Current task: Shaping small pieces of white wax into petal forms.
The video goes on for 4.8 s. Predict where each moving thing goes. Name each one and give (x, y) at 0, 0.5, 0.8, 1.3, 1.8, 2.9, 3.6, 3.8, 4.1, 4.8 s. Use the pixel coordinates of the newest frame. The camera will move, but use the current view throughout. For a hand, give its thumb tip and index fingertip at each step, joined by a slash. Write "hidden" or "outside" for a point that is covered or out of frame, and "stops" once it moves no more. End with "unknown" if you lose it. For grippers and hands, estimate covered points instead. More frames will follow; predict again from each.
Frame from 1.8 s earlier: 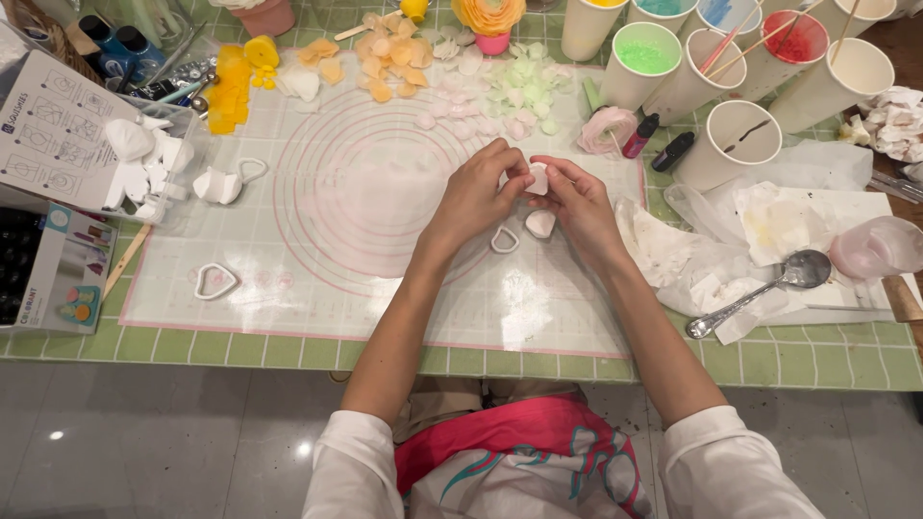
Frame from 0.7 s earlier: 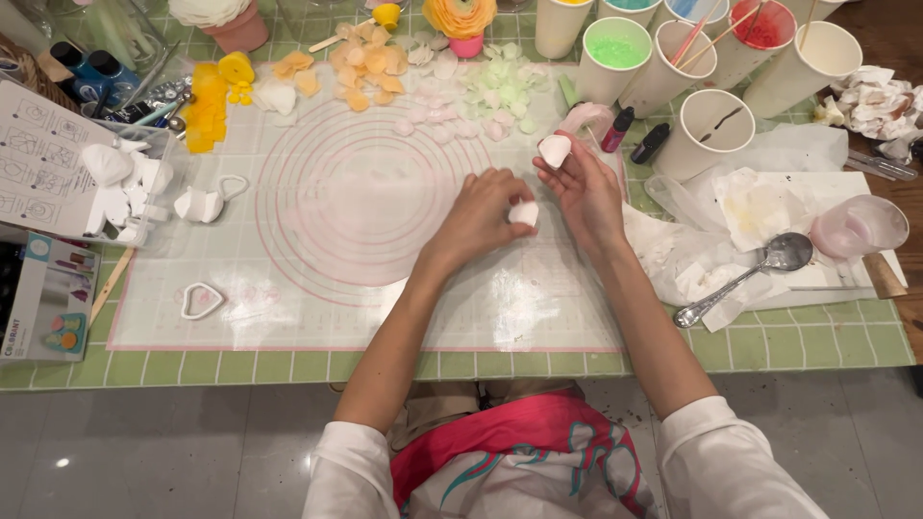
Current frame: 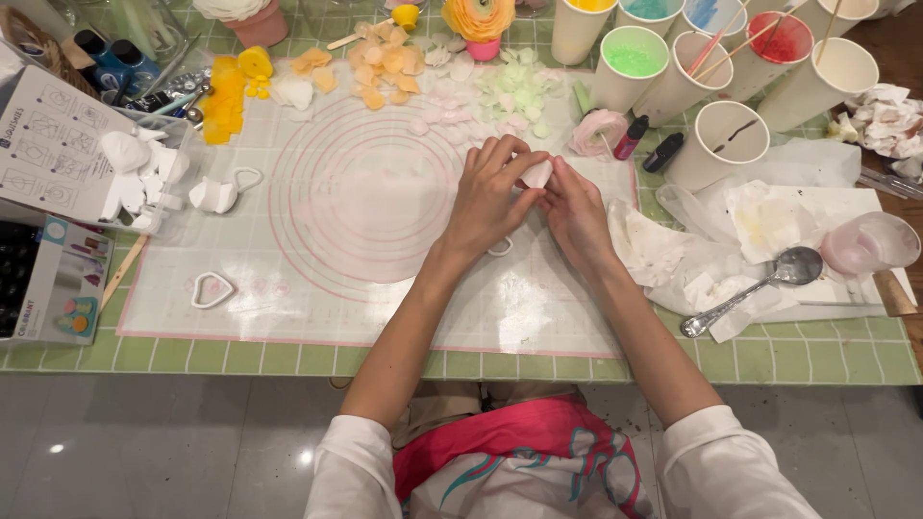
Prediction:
white petal mold half (concave): (542, 177) (546, 170) (539, 178) (539, 178) (530, 169) (552, 161) (548, 165) (562, 151) (579, 151) (592, 161)
white petal mold half (convex): (535, 173) (545, 162) (538, 170) (537, 171) (521, 168) (537, 215) (559, 231) stops
thin pale pink wax petal: hidden hidden hidden hidden hidden (552, 162) (535, 172) (469, 146) (454, 147) (462, 151)
left hand: (535, 196)/(544, 157) (546, 177)/(545, 153) (534, 176)/(535, 170) (530, 174)/(532, 173) (517, 161)/(507, 145) (528, 193)/(529, 175) (526, 173)/(523, 166) (469, 146)/(467, 142) (449, 143)/(442, 143) (490, 254)/(504, 229)
right hand: (563, 162)/(537, 160) (552, 174)/(548, 153) (541, 179)/(540, 162) (540, 177)/(536, 165) (541, 174)/(524, 153) (567, 168)/(552, 148) (549, 177)/(547, 153) (569, 161)/(566, 138) (594, 151)/(586, 131) (620, 153)/(591, 141)

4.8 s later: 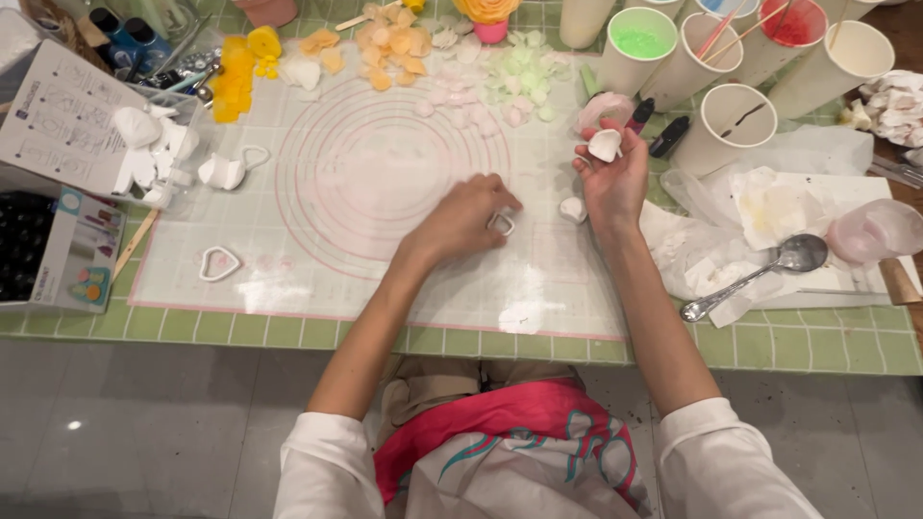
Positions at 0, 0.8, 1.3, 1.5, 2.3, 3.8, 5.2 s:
white petal mold half (concave): (604, 144) (460, 172) (394, 176) (373, 181) hidden hidden hidden
small white petal cutter: (502, 223) (391, 199) (325, 185) (326, 185) (330, 191) (325, 181) (409, 133)
left hand: (499, 234)/(514, 209) (333, 174)/(303, 183) (313, 165)/(300, 181) (307, 180)/(304, 172) (321, 195)/(317, 191) (333, 200)/(321, 172) (413, 134)/(418, 119)
right hand: (633, 136)/(604, 123) (438, 175)/(430, 170) (364, 182)/(360, 171) (347, 195)/(341, 172) (340, 201)/(346, 189) (348, 206)/(355, 178) (428, 149)/(414, 118)

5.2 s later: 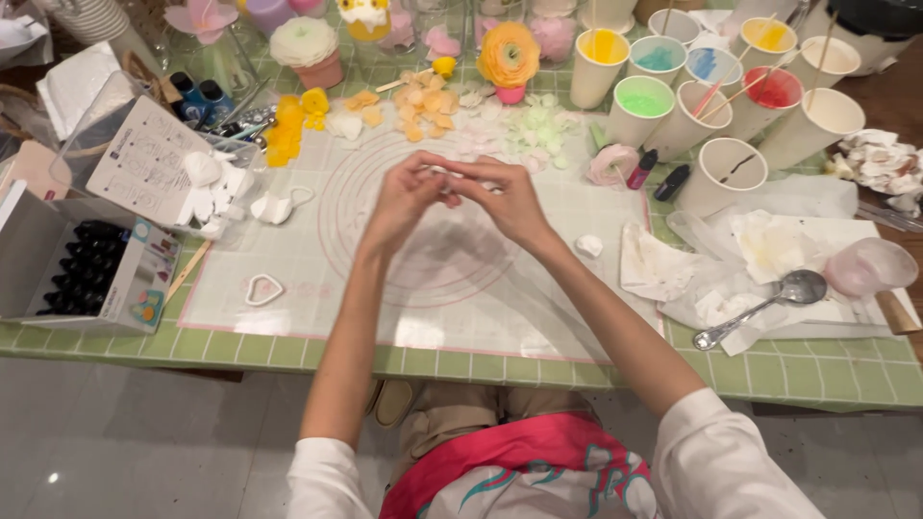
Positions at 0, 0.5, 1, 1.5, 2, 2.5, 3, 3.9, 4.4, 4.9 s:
white petal mold half (concave): hidden hidden (595, 198) (594, 200) (597, 199) (596, 196) (585, 196) (565, 196) (560, 196) (558, 197)
small white petal cutter: (438, 174) (551, 171) (546, 187) (548, 187) (548, 182) (561, 219) (565, 240) stops
thin pale pink wax petal: hidden hidden hidden (551, 186) (558, 183) (587, 164) (563, 174) (566, 193) (560, 193) (558, 195)
left hand: (442, 175)/(446, 164) (556, 168)/(560, 162) (553, 186)/(555, 184) (550, 183)/(550, 174) (547, 179)/(554, 172) (549, 204)/(565, 195) (556, 180)/(554, 178) (563, 195)/(560, 194) (558, 189)/(549, 187) (558, 188)/(543, 185)
right hand: (455, 187)/(445, 161) (563, 174)/(562, 154) (558, 190)/(558, 172) (559, 193)/(558, 177) (569, 185)/(563, 188) (598, 170)/(589, 173) (575, 183)/(565, 182) (582, 184)/(561, 179) (576, 185)/(558, 181) (569, 188)/(556, 182)

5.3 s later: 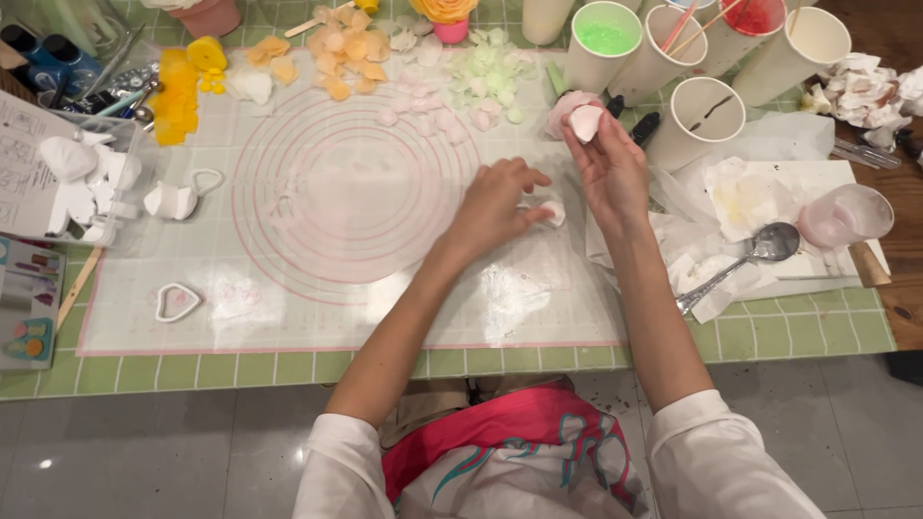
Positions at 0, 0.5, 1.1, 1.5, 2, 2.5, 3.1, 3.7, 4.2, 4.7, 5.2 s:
white petal mold half (concave): (586, 123) (557, 138) (537, 146) (536, 150) (536, 148) (538, 144) (529, 153) (529, 155) (527, 145) (535, 139) (545, 140)
white petal mold half (convex): (552, 213) (518, 146) (519, 144) (531, 150) (529, 146) (537, 134) (528, 145) (528, 149) (519, 143) (525, 137) (517, 198)
thin pale pink wax petal: (586, 121) (557, 137) (537, 145) hidden hidden hidden hidden hidden hidden hidden (543, 138)
left hand: (547, 208)/(545, 185) (528, 173)/(518, 135) (526, 169)/(519, 128) (534, 172)/(538, 121) (538, 168)/(534, 101) (544, 159)/(533, 126) (535, 156)/(526, 145) (530, 156)/(524, 149) (514, 139)/(519, 130) (531, 149)/(525, 119) (524, 190)/(516, 167)
right hand: (610, 117)/(590, 106) (584, 130)/(561, 119) (558, 143)/(540, 129) (560, 141)/(535, 130) (546, 148)/(532, 129) (548, 151)/(541, 124) (535, 157)/(537, 143) (534, 155)/(533, 144) (537, 153)/(526, 127) (543, 150)/(533, 123) (560, 144)/(544, 122)

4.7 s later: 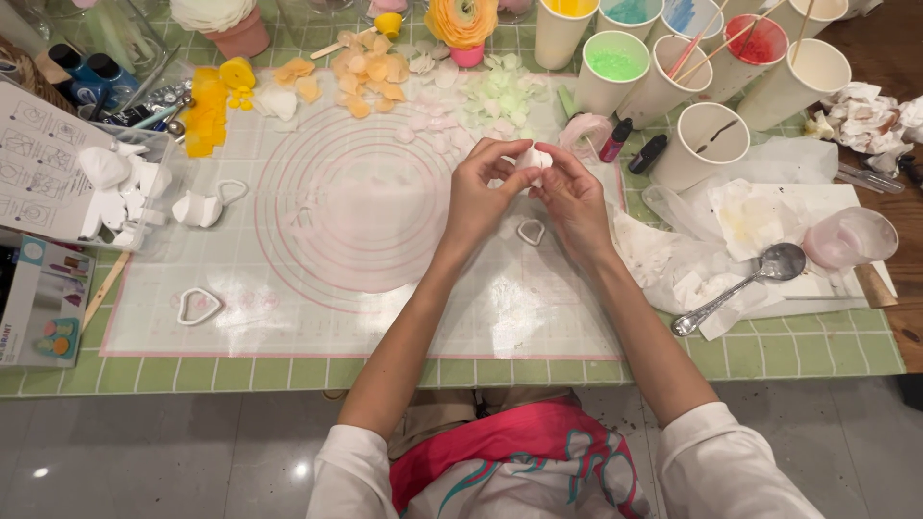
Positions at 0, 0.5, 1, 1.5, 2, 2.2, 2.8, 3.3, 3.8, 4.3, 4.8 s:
white petal mold half (concave): (539, 161) (549, 162) (550, 165) (569, 150) (576, 149) (575, 152) (569, 161) (471, 197) (376, 194) hidden hidden
white petal mold half (convex): (529, 159) (522, 217) stops
small white petal cutter: (531, 232) (531, 232) (531, 232) (531, 232) (531, 232) (531, 232) (538, 217) (326, 201) (335, 203) (341, 204) (343, 199)
thin pale pink wax petal: hidden (548, 160) (543, 171) (424, 149) hidden hidden hidden hidden hidden hidden hidden
left hand: (536, 170)/(530, 142) (529, 209)/(522, 187) (534, 177)/(533, 167) (419, 147)/(417, 143) (464, 178)/(465, 164) (508, 194)/(509, 184) (541, 242)/(552, 203) (338, 220)/(325, 185) (347, 220)/(334, 187) (333, 210)/(328, 196) (337, 205)/(327, 198)
right hand: (547, 171)/(538, 146) (563, 166)/(549, 145) (553, 172)/(545, 153) (582, 152)/(570, 143) (592, 148)/(576, 137) (594, 149)/(582, 130) (590, 156)/(570, 139) (439, 199)/(438, 189) (349, 210)/(346, 186) (346, 219)/(348, 195) (351, 213)/(353, 191)

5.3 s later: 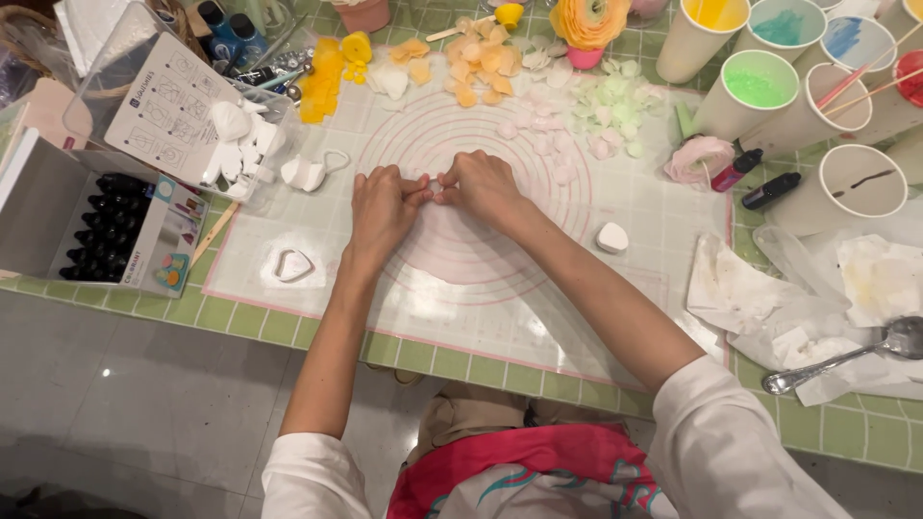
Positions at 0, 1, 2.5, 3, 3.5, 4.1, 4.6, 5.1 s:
white petal mold half (concave): hidden hidden (682, 222) (679, 212) (686, 212) (645, 205) (628, 200) (631, 201)
small white petal cutter: (434, 186) (434, 192) (623, 191) (624, 190) (604, 223) (608, 225) (608, 225) hidden
thin pale pink wax petal: hidden hidden (627, 193) (630, 192) (651, 186) (622, 181) (630, 197) (631, 200)
left hand: (431, 193)/(425, 187) (443, 206)/(435, 181) (626, 197)/(635, 188) (619, 188)/(623, 181) (597, 210)/(619, 202) (613, 181)/(611, 182) (620, 189)/(622, 192) (631, 194)/(622, 190)
right hand: (438, 200)/(447, 184) (451, 221)/(453, 182) (632, 210)/(641, 184) (641, 198)/(637, 194) (658, 190)/(646, 197) (667, 193)/(633, 181) (655, 197)/(621, 184) (653, 196)/(619, 186)

